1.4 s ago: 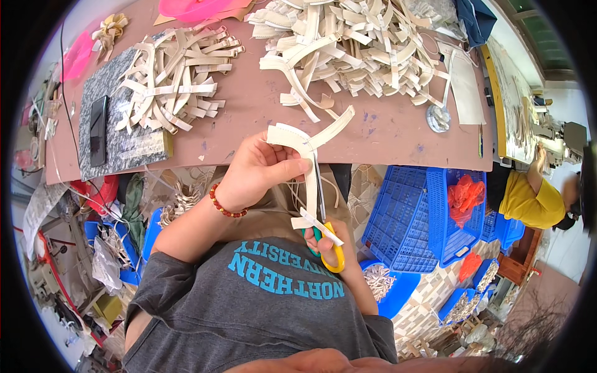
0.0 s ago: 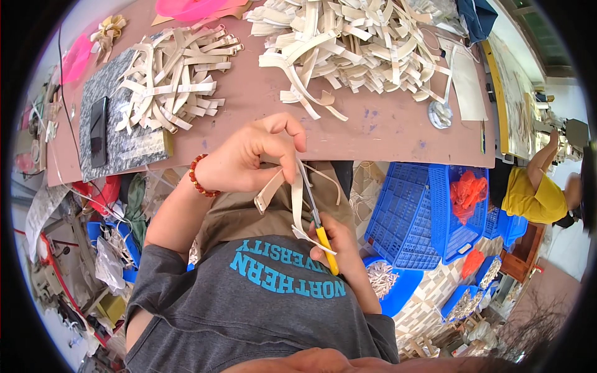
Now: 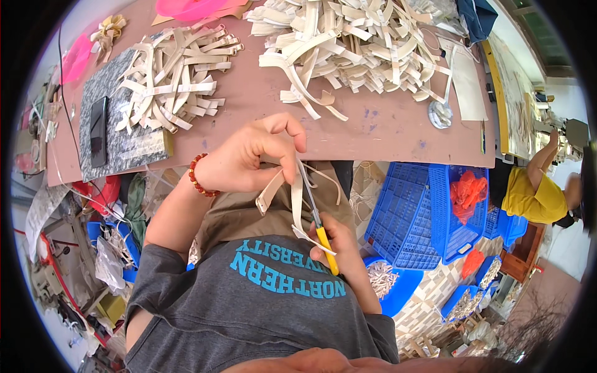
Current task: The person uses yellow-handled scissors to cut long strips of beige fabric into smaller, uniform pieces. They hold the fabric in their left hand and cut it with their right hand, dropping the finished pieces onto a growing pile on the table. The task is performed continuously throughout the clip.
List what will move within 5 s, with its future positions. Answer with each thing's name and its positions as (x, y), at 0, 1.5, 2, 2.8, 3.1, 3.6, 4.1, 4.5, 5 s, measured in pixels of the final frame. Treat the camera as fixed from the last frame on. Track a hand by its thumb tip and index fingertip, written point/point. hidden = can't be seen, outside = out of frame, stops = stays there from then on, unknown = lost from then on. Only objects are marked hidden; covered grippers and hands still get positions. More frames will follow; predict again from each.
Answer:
yellow and green handled scissors: (318, 224) (323, 224) (324, 224) (326, 224) (326, 224) (327, 221) (344, 206) (341, 206) (348, 201)
beige branched fabric strap: (296, 186) (312, 179) (313, 180) (301, 191) (304, 194) (302, 190) (267, 140) (261, 137) (207, 102)
left hand: (286, 180)/(286, 182) (307, 169)/(303, 138) (309, 172)/(305, 138) (300, 185)/(304, 149) (302, 188)/(307, 153) (303, 182)/(309, 151) (265, 110)/(282, 101) (252, 111)/(254, 97) (153, 49)/(150, 32)
right hand: (298, 254)/(316, 229) (326, 252)/(313, 239) (333, 254)/(311, 239) (319, 257)/(320, 238) (331, 256)/(314, 236) (318, 246)/(315, 236) (343, 221)/(328, 219) (332, 219)/(324, 218) (332, 210)/(332, 213)

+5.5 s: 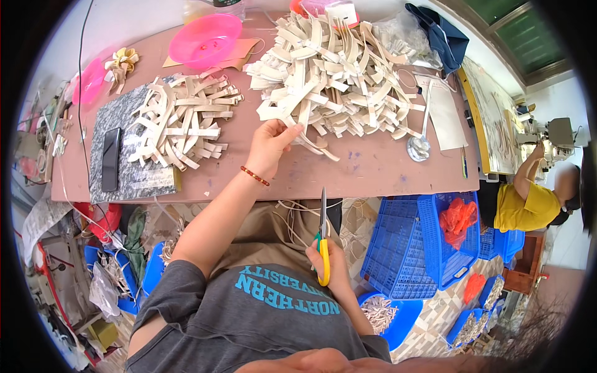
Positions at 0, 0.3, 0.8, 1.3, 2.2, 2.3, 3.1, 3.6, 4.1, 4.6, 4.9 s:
yellow and green handled scissors: (323, 238) (361, 234) (344, 217) (308, 239) (313, 245) (315, 247) (310, 249) (316, 247) (317, 250) (317, 251) (316, 260)
beige branched fabric strap: (290, 124) (292, 175) (302, 182) (282, 163) (282, 167) (284, 167) (280, 164) (290, 169) (253, 183) (248, 186) (244, 188)
left hand: (298, 125)/(294, 127) (291, 169)/(295, 172) (301, 204)/(304, 193) (296, 184)/(291, 169) (297, 193)/(293, 173) (296, 194)/(295, 175) (290, 185)/(292, 172) (293, 196)/(301, 180) (283, 213)/(298, 196) (282, 215)/(287, 215) (283, 219)/(283, 222)
right hand: (306, 251)/(314, 251) (320, 242)/(336, 229) (310, 229)/(318, 222) (310, 272)/(289, 244) (320, 271)/(300, 262) (312, 268)/(302, 267) (317, 275)/(299, 264) (315, 271)/(305, 263) (298, 272)/(323, 257) (302, 271)/(332, 257) (311, 284)/(311, 273)

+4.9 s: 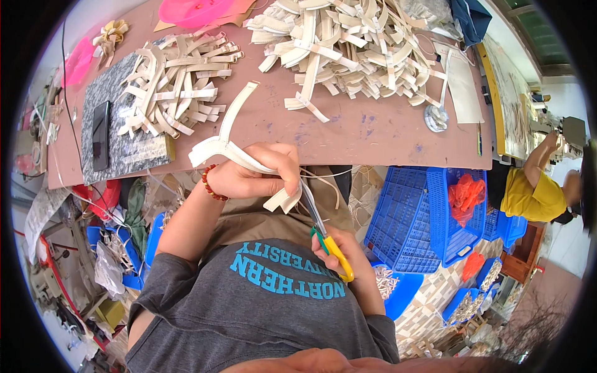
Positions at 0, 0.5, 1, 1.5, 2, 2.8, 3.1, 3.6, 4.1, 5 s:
yellow and green handled scissors: (324, 235) (323, 232) (325, 227) (325, 227) (330, 233) (328, 225) stops
beige branched fabric strap: (243, 158) (243, 156) (278, 139) (290, 143) (296, 149) (309, 150) (307, 151) (302, 151) (308, 164) (309, 174)
left hand: (289, 191)/(290, 194) (291, 190)/(293, 191) (301, 175)/(302, 158) (309, 186)/(313, 165) (303, 191)/(311, 163) (308, 179)/(317, 160) (310, 184)/(317, 163) (303, 171)/(313, 148) (309, 178)/(319, 158) (303, 164)/(311, 147)
right hand: (318, 262)/(318, 248) (304, 259)/(328, 233) (319, 249)/(317, 241) (341, 258)/(310, 239) (327, 260)/(319, 247) (331, 249)/(313, 236) (330, 248)/(311, 233) (317, 239)/(315, 236) (314, 241)/(312, 234) (323, 244)/(309, 232)

